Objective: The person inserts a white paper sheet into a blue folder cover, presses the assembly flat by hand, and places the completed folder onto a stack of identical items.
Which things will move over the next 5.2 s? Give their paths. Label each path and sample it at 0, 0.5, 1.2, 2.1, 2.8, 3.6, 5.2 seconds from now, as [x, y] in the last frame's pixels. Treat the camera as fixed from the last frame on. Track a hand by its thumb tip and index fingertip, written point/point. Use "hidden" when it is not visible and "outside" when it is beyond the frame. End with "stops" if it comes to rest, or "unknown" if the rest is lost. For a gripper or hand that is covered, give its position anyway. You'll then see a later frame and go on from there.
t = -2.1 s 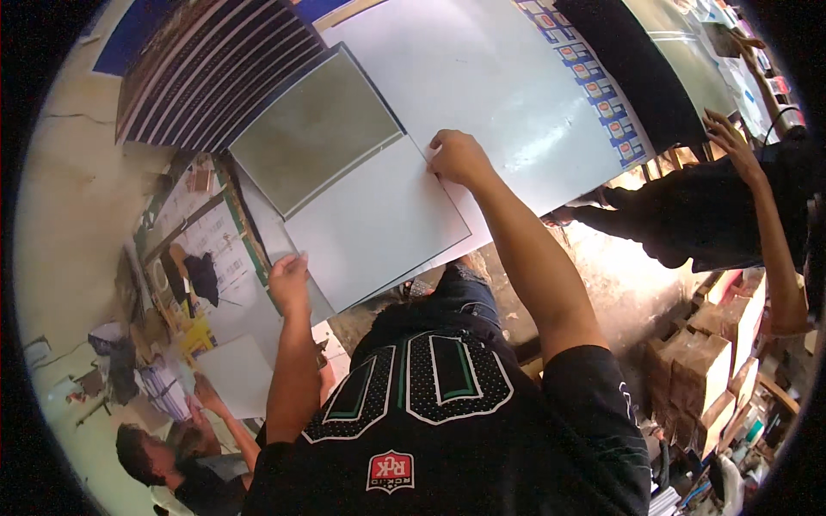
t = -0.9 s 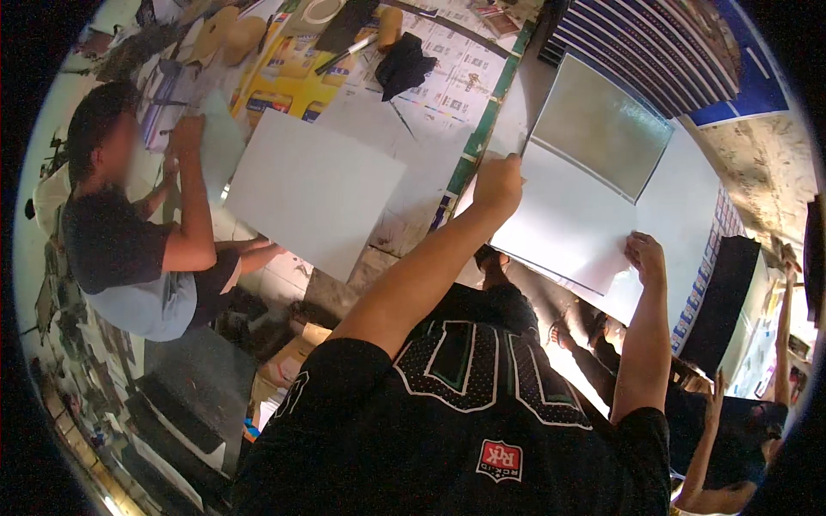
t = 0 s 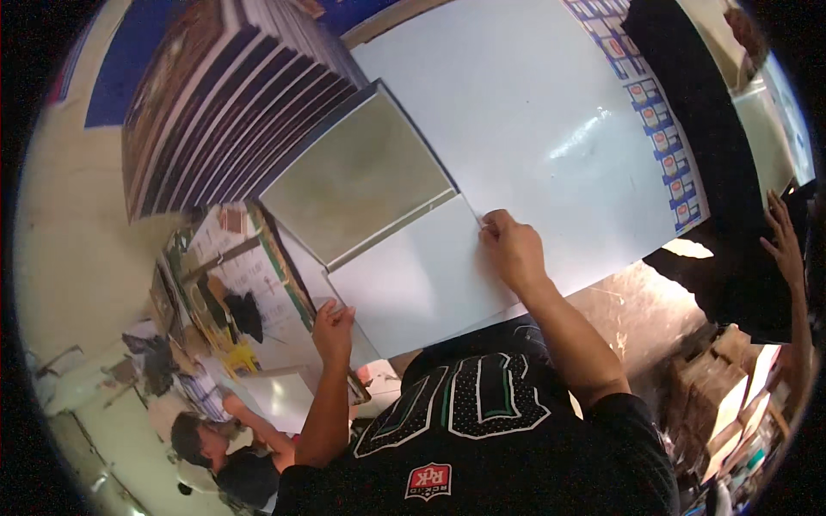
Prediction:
navy hardcover folder cover: [377, 213] [377, 213] [377, 213] [435, 215] [432, 224] [429, 238] [418, 265]
white paper insert: [419, 277] [424, 275] [405, 279] [411, 294] [413, 287] [415, 288] hidden
left hand: [351, 306]/[334, 299] [348, 302]/[337, 295] [424, 281]/[398, 253] [409, 345]/[401, 323] [393, 340]/[389, 309] [396, 337]/[387, 309] [272, 277]/[250, 277]
right hand: [488, 229]/[494, 218] [488, 224]/[485, 204] [437, 266]/[427, 240] [518, 184]/[531, 157] unknown

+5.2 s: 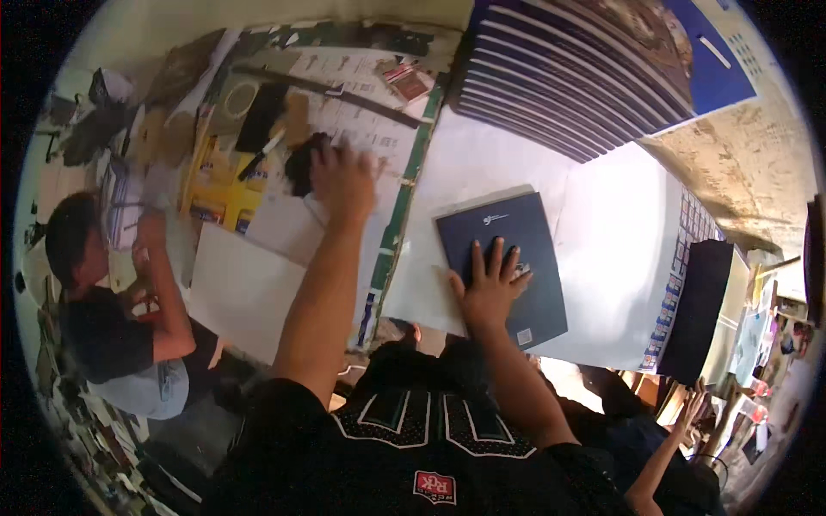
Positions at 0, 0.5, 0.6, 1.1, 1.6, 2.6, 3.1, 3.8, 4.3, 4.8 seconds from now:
navy hardcover folder cover: [506, 271] [506, 271] [506, 271] [506, 271] [506, 271] [542, 257] [464, 318] [463, 357] [492, 380] [490, 388]
black cloth: [310, 164] [428, 180] [541, 241] [488, 155] [332, 177] stops
left hand: [373, 160]/[351, 137] [420, 182]/[424, 161] [526, 255]/[541, 235] [455, 145]/[471, 143] [321, 142]/[322, 116] [511, 357]/[524, 336] [377, 285]/[409, 254] [397, 313]/[440, 254] outside/[487, 506] outside
right hand: [456, 269]/[483, 239] [446, 272]/[468, 243] [441, 280]/[460, 250] [441, 269]/[473, 235] [472, 246]/[483, 228] [566, 282]/[578, 245] [536, 402]/[568, 379] [534, 421]/[545, 411] [532, 424]/[541, 418] [533, 424]/[538, 424]

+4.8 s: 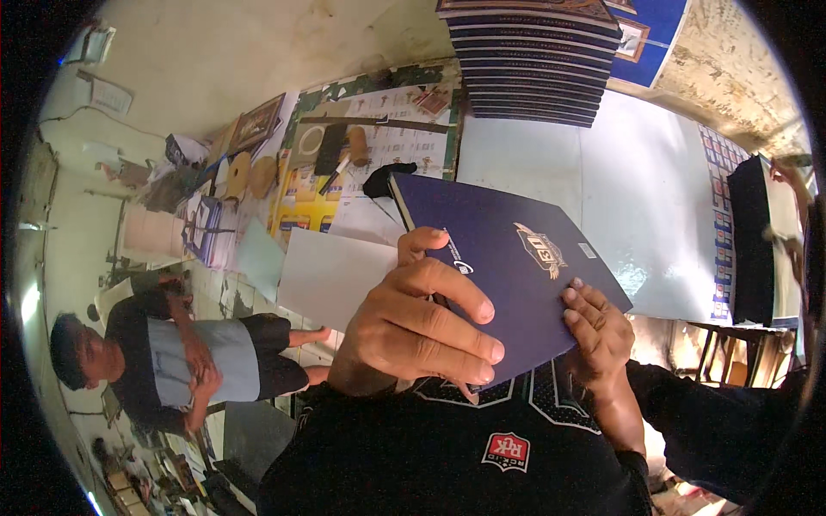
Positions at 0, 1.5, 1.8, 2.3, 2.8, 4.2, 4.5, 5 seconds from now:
navy hardcover folder cover: [510, 273] [477, 273] [514, 237] [544, 128] [522, 9] outside stops
black cloth: [385, 179] [385, 179] [385, 179] [385, 179] [385, 179] [385, 179] [385, 179] [403, 173]
left hand: [474, 374]/[479, 369] [475, 197]/[470, 173] [417, 216]/[386, 193] [482, 176]/[485, 174] [482, 30]/[486, 43] outside [369, 112]/[371, 110] [419, 172]/[416, 167]
right hand: [568, 318]/[567, 308] [543, 297]/[545, 257] [573, 271]/[574, 228] [602, 110]/[586, 68] outside [654, 19]/[633, 6] [666, 126]/[657, 146] [552, 191]/[557, 173]

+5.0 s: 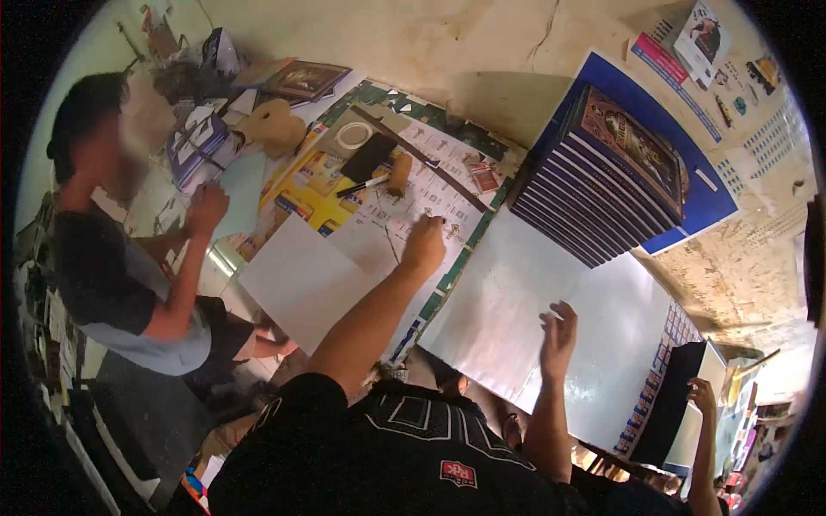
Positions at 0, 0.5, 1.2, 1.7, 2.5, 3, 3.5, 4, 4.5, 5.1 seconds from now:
black cloth: [432, 226] [487, 260] [509, 273] [586, 121] [530, 144] [395, 201] stops
left hand: [443, 230]/[442, 224] [417, 261]/[473, 262] [507, 259]/[517, 259] [583, 121]/[587, 115] [531, 130]/[522, 129] [398, 220]/[387, 185] [457, 279]/[465, 247] outside [307, 454]/[318, 462] [348, 515]/[342, 487]
right hand: [550, 313]/[560, 299] [499, 250]/[502, 235] [528, 270]/[539, 244] [628, 180]/[636, 161] [627, 182]/[637, 161] [648, 194]/[644, 197] [513, 350]/[532, 335] [515, 348]/[533, 336] [515, 345]/[531, 333] [521, 350]/[537, 336]

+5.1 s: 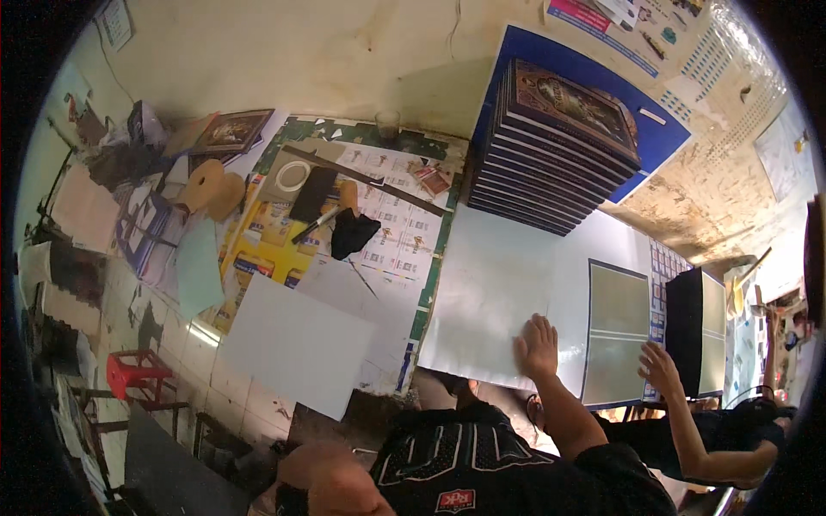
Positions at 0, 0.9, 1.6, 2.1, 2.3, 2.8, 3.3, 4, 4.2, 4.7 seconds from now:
navy hardcover folder cover: [617, 334] [617, 334] [595, 343] [532, 319] [513, 311] [506, 301] [512, 307] [517, 275] stops
white paper insert: [297, 342] [297, 342] [297, 342] [297, 342] [297, 342] [297, 342] [297, 342] [297, 342] [297, 342] [326, 359]
left hand: outside [501, 327]/[489, 297] [572, 337]/[564, 339] [482, 290]/[480, 298] [457, 281]/[456, 290] [456, 250]/[451, 265] [459, 258]/[455, 263] [247, 324]/[242, 323] [210, 392]/[204, 385] [249, 409]/[241, 402]
right hand: [520, 337]/[531, 319] [590, 314]/[605, 304] [642, 325]/[640, 335] [585, 311]/[584, 319] [565, 306]/[568, 309] [562, 283]/[568, 280] [569, 288]/[569, 282] [591, 302]/[595, 289] [498, 320]/[498, 320] [397, 393]/[361, 382]

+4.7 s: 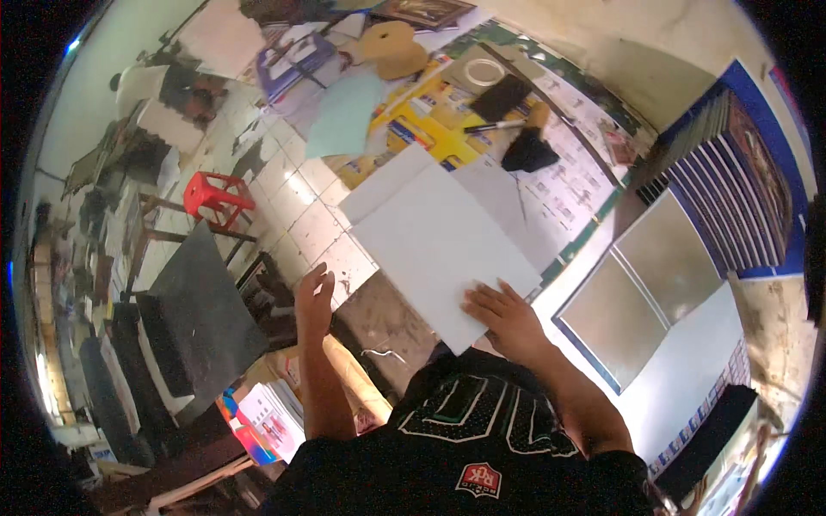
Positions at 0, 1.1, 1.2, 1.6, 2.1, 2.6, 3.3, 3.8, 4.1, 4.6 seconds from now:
white paper insert: [445, 255] [621, 317] [621, 316] [621, 316] [622, 314] [624, 316] [618, 318] [619, 319] [613, 318] [598, 314]
left hand: [328, 270]/[321, 260] [573, 271]/[563, 265] [574, 271]/[563, 264] [573, 276]/[564, 267] [572, 276]/[564, 266] [567, 275]/[565, 265] [565, 271]/[558, 262] [564, 273]/[559, 263] [562, 267]/[555, 255] [553, 255]/[548, 239]
right hand: [489, 323]/[466, 295] [641, 355]/[640, 353] [641, 355]/[641, 353] [639, 356]/[638, 354] [638, 357]/[638, 356] [643, 356]/[643, 350] [642, 352]/[639, 349] [643, 352]/[641, 350] [642, 349]/[642, 349] [642, 341]/[643, 339]

